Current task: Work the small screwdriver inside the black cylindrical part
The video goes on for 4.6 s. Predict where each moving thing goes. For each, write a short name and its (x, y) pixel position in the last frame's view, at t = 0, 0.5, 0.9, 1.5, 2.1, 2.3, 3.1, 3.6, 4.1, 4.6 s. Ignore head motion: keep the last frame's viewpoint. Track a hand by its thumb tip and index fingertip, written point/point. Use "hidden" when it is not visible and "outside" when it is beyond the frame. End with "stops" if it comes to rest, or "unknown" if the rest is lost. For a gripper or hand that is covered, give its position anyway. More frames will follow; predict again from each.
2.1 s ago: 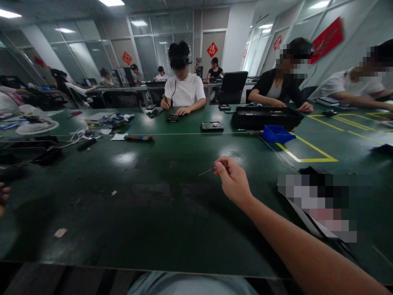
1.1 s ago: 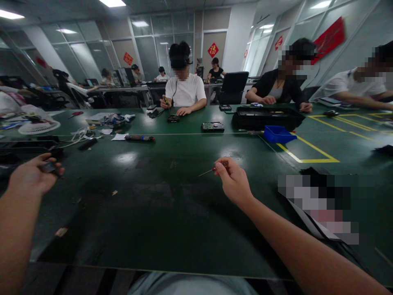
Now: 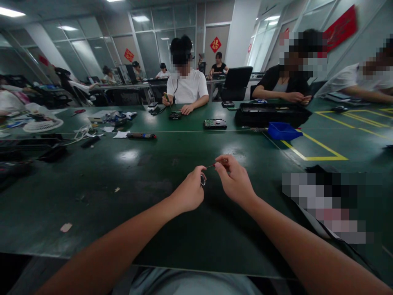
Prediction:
black cylindrical part with silver rim: (202, 179) (194, 172) stops
left hand: (200, 187)/(208, 170) (195, 177)/(200, 166) (195, 175)/(199, 164) (196, 176)/(199, 164) (197, 177)/(200, 166) stops
right hand: (216, 164)/(215, 162) (218, 162)/(217, 165) (217, 163)/(215, 161) (212, 166)/(219, 174) (216, 163)/(212, 170) (218, 165)/(212, 159) (224, 156)/(220, 162) (223, 157)/(220, 161) (219, 158)/(218, 165) (214, 165)/(215, 168)

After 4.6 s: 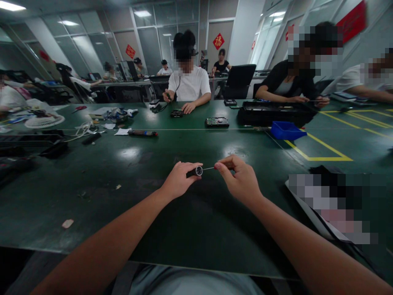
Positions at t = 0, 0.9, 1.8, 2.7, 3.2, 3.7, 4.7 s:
right hand: (217, 164)/(217, 166) (220, 163)/(214, 162) (229, 154)/(224, 159) (215, 165)/(220, 169) (220, 160)/(214, 168) (219, 163)/(214, 164) (227, 153)/(224, 160)

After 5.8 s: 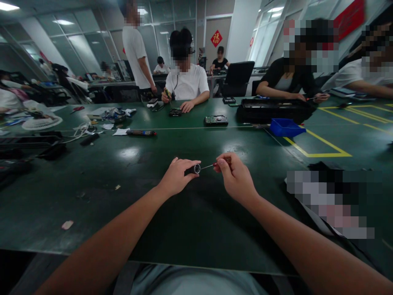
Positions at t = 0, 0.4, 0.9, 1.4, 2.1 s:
black cylindrical part with silver rim: (194, 170) (194, 170) (194, 170) (194, 170) (185, 160)
left hand: (198, 174)/(201, 162) (198, 175)/(201, 163) (197, 175)/(200, 163) (197, 175)/(200, 164) (192, 158)/(193, 156)
right hand: (220, 159)/(217, 162) (219, 159)/(217, 162) (224, 157)/(221, 160) (223, 158)/(220, 161) (227, 156)/(224, 158)

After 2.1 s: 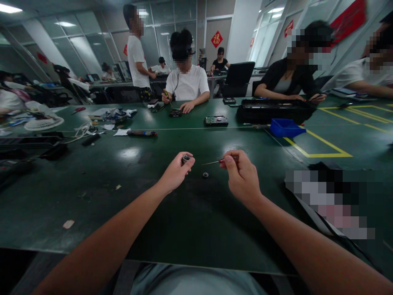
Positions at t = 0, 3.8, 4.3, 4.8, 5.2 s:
black cylindrical part with silver rim: hidden hidden hidden (49, 163) (140, 153)

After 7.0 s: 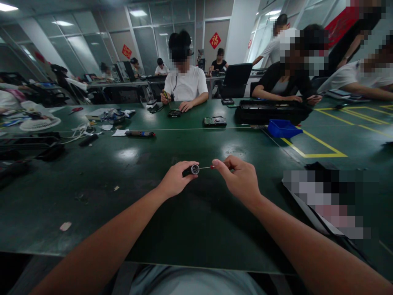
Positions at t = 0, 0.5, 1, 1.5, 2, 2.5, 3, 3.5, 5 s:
right hand: (214, 161)/(221, 172) (213, 166)/(213, 167) (217, 164)/(210, 161) (218, 159)/(215, 161) (224, 151)/(221, 159) (223, 154)/(219, 157) (223, 154)/(219, 157) (217, 157)/(219, 163) (215, 163)/(212, 159)

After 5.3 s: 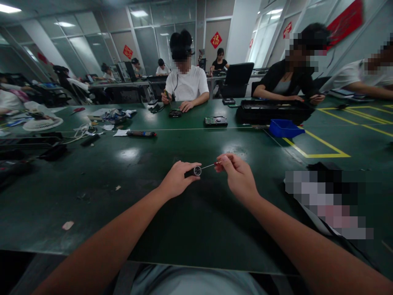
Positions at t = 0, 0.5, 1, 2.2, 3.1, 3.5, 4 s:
right hand: (221, 156)/(217, 161) (226, 152)/(224, 158) (221, 157)/(218, 160) (217, 162)/(212, 167) (225, 152)/(222, 159) (224, 153)/(221, 159) (220, 157)/(217, 161)

